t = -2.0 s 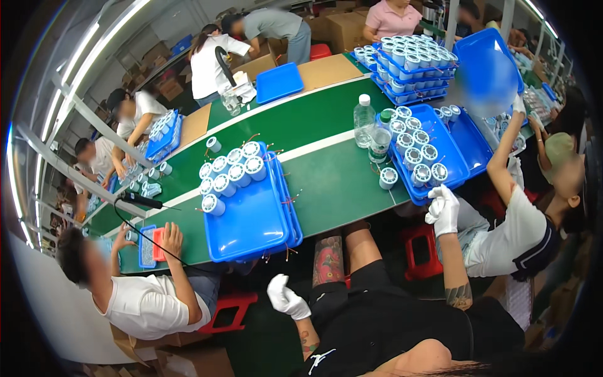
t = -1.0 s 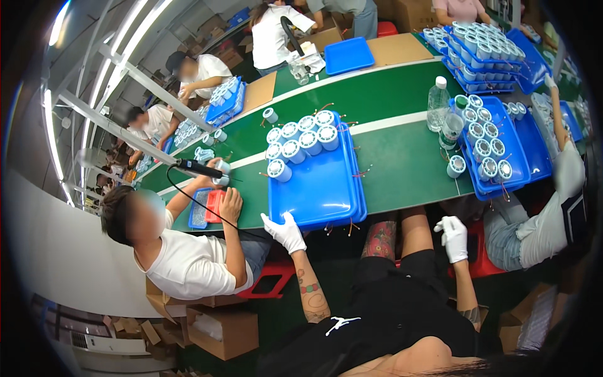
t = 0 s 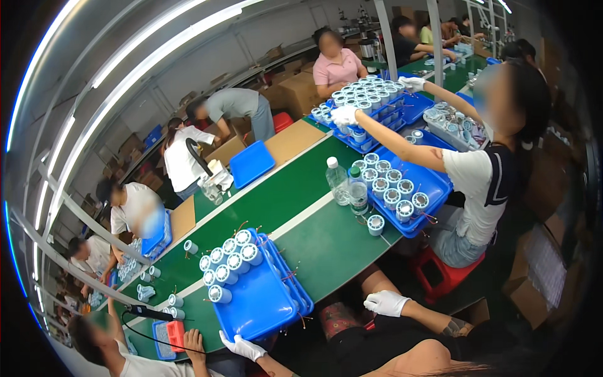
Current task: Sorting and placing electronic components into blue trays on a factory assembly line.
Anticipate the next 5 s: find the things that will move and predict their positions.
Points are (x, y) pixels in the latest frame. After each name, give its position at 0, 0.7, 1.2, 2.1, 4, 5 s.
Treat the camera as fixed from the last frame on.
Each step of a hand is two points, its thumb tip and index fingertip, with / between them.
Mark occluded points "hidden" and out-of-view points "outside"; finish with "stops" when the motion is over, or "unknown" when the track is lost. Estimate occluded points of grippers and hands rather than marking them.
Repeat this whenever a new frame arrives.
blue tray full of components: (367, 98) (367, 98) (402, 165) (396, 244) (362, 261) (355, 256)
light blue cylindrical component: hidden hidden (371, 181) (386, 291) (365, 286) (354, 272)
light blue cylindrical component: hidden hidden (400, 186) (419, 287) (382, 288) (367, 277)
light blue cylindrical component: hidden hidden (394, 166) (402, 264) (367, 275) (355, 264)
left hand: (235, 334)/(221, 329) (235, 331)/(229, 328) (298, 307)/(290, 291) (359, 264)/(346, 245) (325, 281)/(320, 270) (317, 282)/(307, 275)
right hand: (368, 306)/(371, 306) (372, 309)/(375, 309) (444, 281)/(439, 285) (428, 204)/(420, 201) (383, 235)/(378, 232) (406, 242)/(395, 230)

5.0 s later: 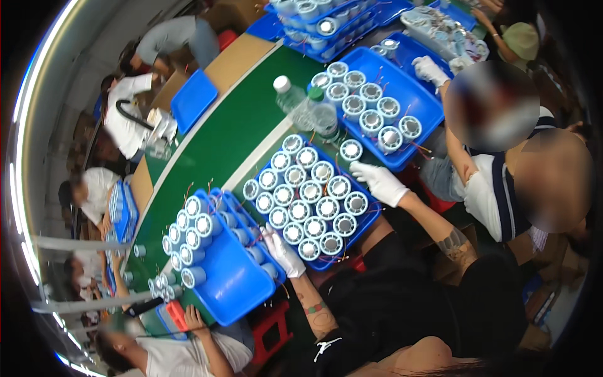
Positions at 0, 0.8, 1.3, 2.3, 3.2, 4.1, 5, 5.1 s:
blue tray full of components: (309, 203) (310, 204) (300, 193) stops
light blue cylindrical component: (309, 249) (309, 249) (309, 249) (289, 262) (314, 302) (311, 298) (318, 307) (318, 318)
left hand: (276, 235)/(265, 227) (335, 260)/(297, 259) (321, 251)/(285, 247) (302, 247)/(290, 236) (306, 271)/(304, 243) (299, 263)/(296, 243) (307, 276)/(310, 240) (304, 282)/(306, 245)
right hand: (366, 182)/(352, 169) (371, 231)/(364, 228) (361, 224)/(355, 224) (372, 230)/(361, 225) (325, 278)/(307, 267) (305, 293)/(296, 270) (321, 303)/(312, 282) (323, 309)/(312, 289)

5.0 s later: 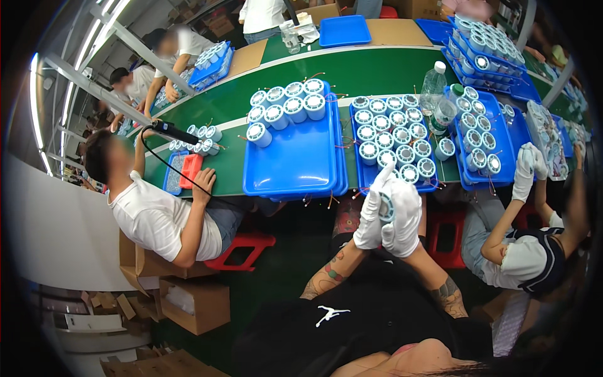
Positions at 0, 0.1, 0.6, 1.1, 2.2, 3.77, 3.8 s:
light blue cylindrical component: (385, 205) (384, 212) (373, 205) (363, 198) (279, 132) stops
light blue cylindrical component: (391, 176) (391, 176) (391, 176) (391, 176) (391, 176) (387, 209) (384, 205)
left hand: (380, 187)/(394, 169) (378, 187)/(395, 166) (366, 187)/(382, 168) (345, 187)/(366, 163) (280, 149)/(262, 130) (384, 192)/(399, 190) (383, 191)/(399, 188)
right hand: (377, 214)/(386, 190) (377, 218)/(385, 194) (364, 194)/(361, 186) (367, 175)/(361, 174) (304, 142)/(302, 129) (389, 177)/(387, 163) (388, 178)/(386, 165)

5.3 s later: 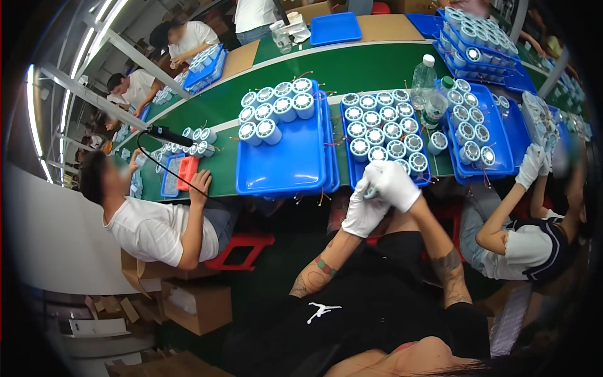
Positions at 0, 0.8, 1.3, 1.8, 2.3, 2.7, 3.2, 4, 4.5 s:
light blue cylindrical component: (371, 188) (330, 191) (292, 127) (284, 127) stops
light blue cylindrical component: (378, 155) (378, 155) (378, 155) (378, 155) (374, 164) (363, 178) (372, 195) (357, 196) (344, 189)
left hand: (364, 183)/(375, 176) (325, 170)/(338, 168) (270, 183)/(271, 169) (276, 195)/(276, 181) (307, 203)/(309, 189) (354, 171)/(363, 161) (361, 178)/(379, 171) (350, 178)/(362, 171) (340, 175)/(349, 169)
right hand: (373, 175)/(372, 171) (334, 203)/(323, 180) (291, 132)/(304, 118) (327, 142)/(330, 127) (372, 168)/(384, 155) (368, 176)/(375, 154) (367, 170)/(364, 158) (352, 176)/(351, 177) (340, 176)/(340, 172)

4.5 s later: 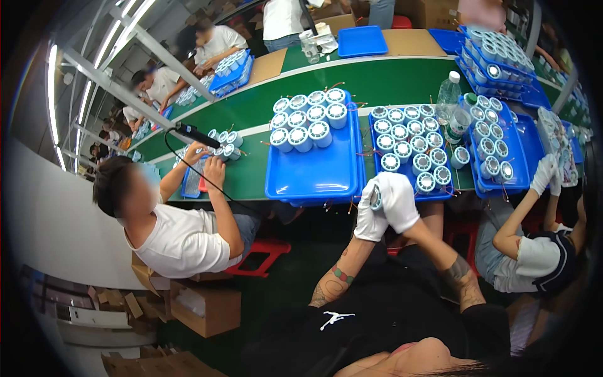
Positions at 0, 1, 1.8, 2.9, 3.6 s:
light blue cylindrical component: (377, 197) (374, 197) (336, 128) hidden (339, 125)
left hand: (373, 184)/(382, 178) (366, 167)/(380, 171) (319, 193)/(322, 178) (335, 135)/(337, 118) (338, 140)/(340, 120)
right hand: (374, 184)/(373, 180) (377, 212)/(369, 189) (332, 134)/(350, 126) (337, 137)/(346, 124) (452, 199)/(450, 189)

